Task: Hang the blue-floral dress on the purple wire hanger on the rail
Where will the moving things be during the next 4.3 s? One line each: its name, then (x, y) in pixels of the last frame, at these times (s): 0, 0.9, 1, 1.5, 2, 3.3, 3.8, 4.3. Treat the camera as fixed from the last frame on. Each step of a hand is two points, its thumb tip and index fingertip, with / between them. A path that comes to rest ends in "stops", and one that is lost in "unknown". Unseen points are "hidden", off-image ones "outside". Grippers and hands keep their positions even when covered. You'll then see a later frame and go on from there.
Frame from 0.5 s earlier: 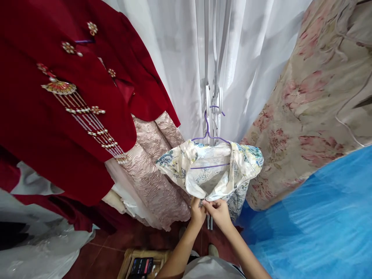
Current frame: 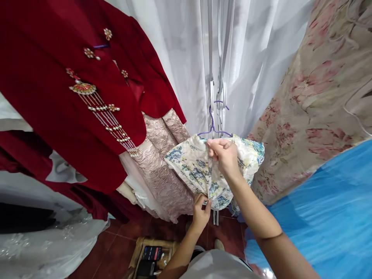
blue-floral dress: (214, 170) (214, 167) (211, 170) (214, 171) (210, 173) (211, 175) (215, 178) (226, 173)
left hand: (210, 201)/(209, 206) (188, 143)/(193, 135) (201, 141)/(207, 136) (190, 127)/(192, 128) (172, 141)/(175, 136) (169, 150)/(174, 144) (166, 143)/(166, 149) (174, 163)/(177, 163)
right hand: (207, 141)/(209, 153) (216, 150)/(215, 151) (208, 147)/(207, 146) (201, 155)/(203, 162) (208, 174)/(213, 181) (243, 166)/(238, 166) (235, 171)/(233, 168) unknown

